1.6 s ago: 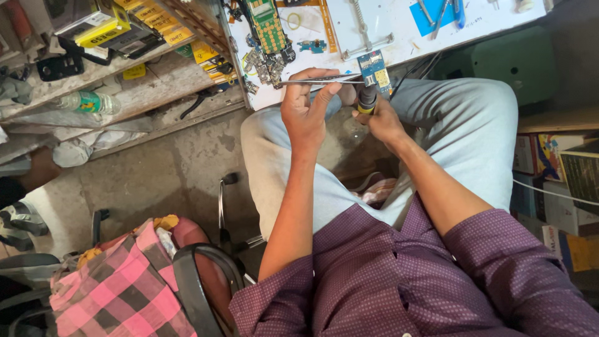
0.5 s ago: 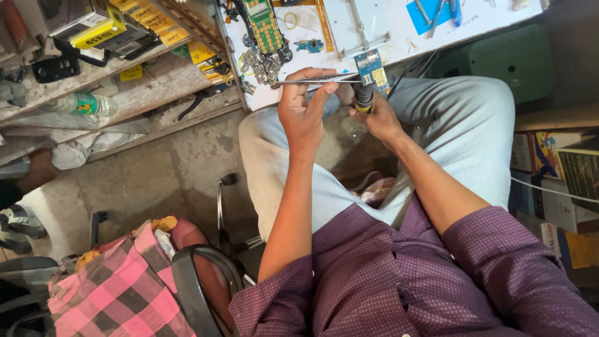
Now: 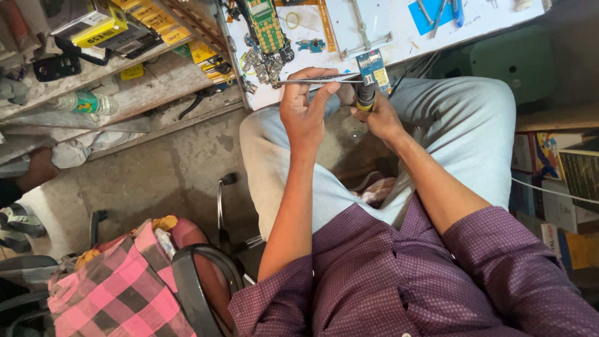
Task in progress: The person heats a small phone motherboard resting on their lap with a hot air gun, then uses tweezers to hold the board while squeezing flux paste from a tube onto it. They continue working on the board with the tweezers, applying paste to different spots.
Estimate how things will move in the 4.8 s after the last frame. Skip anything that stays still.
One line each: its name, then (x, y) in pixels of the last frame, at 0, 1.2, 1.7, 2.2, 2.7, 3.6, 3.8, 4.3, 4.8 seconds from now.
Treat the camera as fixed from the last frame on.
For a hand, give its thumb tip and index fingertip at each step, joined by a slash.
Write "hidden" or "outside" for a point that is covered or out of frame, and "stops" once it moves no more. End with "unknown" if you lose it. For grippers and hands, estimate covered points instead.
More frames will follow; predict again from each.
left hand: (336, 85)/(321, 70) (337, 86)/(323, 71) (339, 83)/(327, 73) (342, 82)/(332, 75) stops

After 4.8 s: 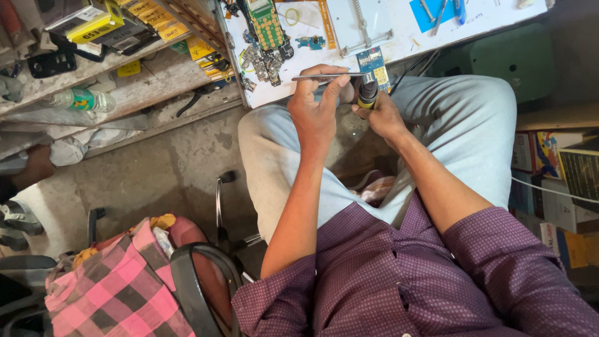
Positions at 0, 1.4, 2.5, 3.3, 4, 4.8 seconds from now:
metal tweezers: (328, 76) (312, 92) (297, 45) (302, 36) stops
black and yellow hot air gun: (368, 94) (366, 96) (365, 96) (364, 97) (364, 100) (360, 105)
left hand: (345, 77)/(337, 71) (323, 93)/(314, 84) (298, 65)/(285, 53) (309, 37)/(295, 34) (371, 116)/(355, 97) (367, 118)/(354, 103)
right hand: (352, 106)/(356, 96) (352, 109)/(358, 97) (350, 111)/(355, 90) (352, 112)/(358, 97) (359, 114)/(358, 102) (452, 60)/(455, 57)

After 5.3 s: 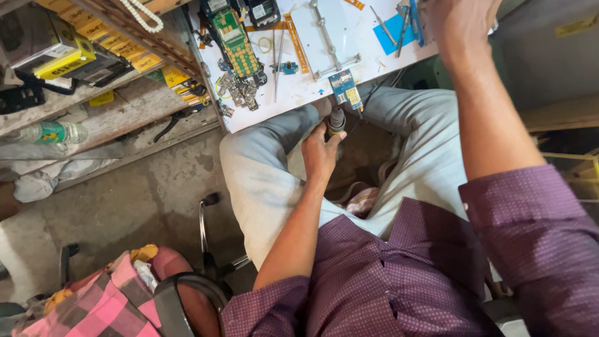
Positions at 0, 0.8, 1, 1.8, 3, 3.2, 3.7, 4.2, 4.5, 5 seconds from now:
white flux paste tube: hidden (483, 44) (435, 96) (384, 118) (373, 113) (373, 114) (374, 113) (378, 117) (378, 118) (384, 117)

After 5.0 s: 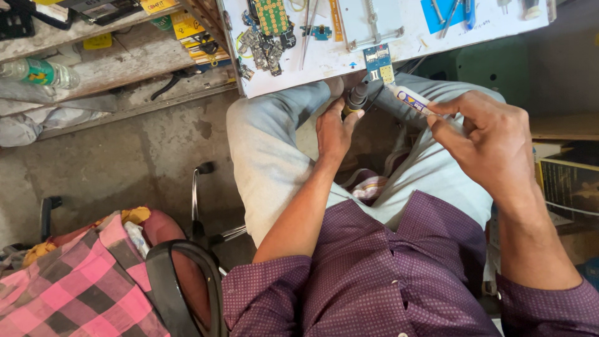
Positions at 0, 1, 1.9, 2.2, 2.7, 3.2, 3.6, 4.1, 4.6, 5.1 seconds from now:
white flux paste tube: (415, 102) (411, 103) (411, 102) (413, 102) (417, 102) (415, 97) (414, 94) (415, 92) (413, 90) (409, 90)
right hand: (432, 118)/(439, 104) (430, 120)/(436, 106) (430, 118)/(435, 104) (433, 117)/(439, 103) (435, 116)/(441, 101) (432, 113)/(438, 99) (430, 111)/(436, 97) (430, 107)/(438, 95) (432, 105)/(438, 94) (431, 106)/(433, 89)

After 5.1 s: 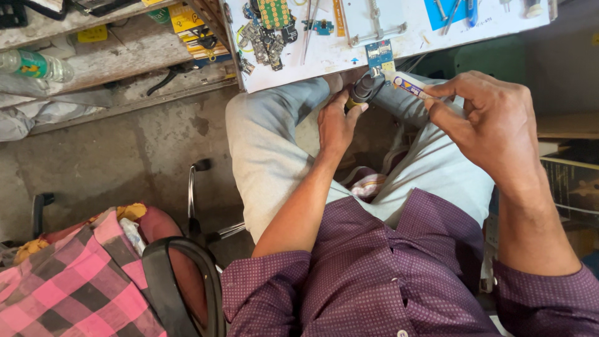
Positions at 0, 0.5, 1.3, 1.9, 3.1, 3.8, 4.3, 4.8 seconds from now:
white flux paste tube: (411, 87) (411, 86) (413, 82) (411, 80) (409, 79) (452, 73) outside outside
right hand: (432, 103)/(434, 86) (431, 101)/(433, 83) (434, 100)/(437, 82) (433, 91)/(440, 80) (434, 88)/(439, 74) (476, 87)/(483, 74) (518, 25)/(533, 12) outside

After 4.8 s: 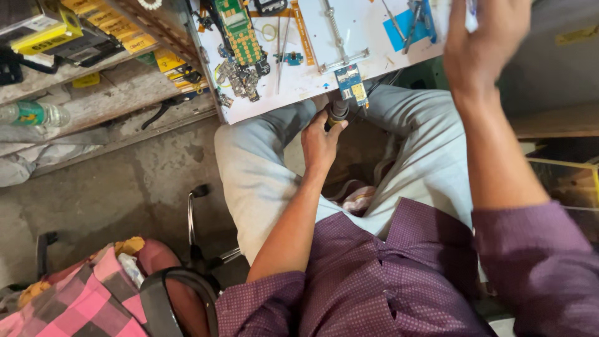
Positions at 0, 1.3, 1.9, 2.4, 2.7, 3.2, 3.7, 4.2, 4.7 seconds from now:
metal tweezers: (281, 54) (281, 54) (273, 51) (248, 58) (233, 104) (285, 147) (290, 143) (289, 133) (284, 126)
left hand: (344, 124)/(331, 110) (277, 111)/(269, 106) (267, 77)/(261, 75) (239, 84)/(233, 82) (223, 103)/(220, 105) (260, 142)/(264, 139) (285, 143)/(278, 134) (287, 135)/(276, 122) (285, 128)/(270, 121)
right hand: (463, 3)/outside (319, 130)/(327, 114) (320, 121)/(329, 115) (321, 120)/(330, 115) (322, 120)/(331, 114) (322, 119)/(332, 116) (322, 119)/(332, 112) stops

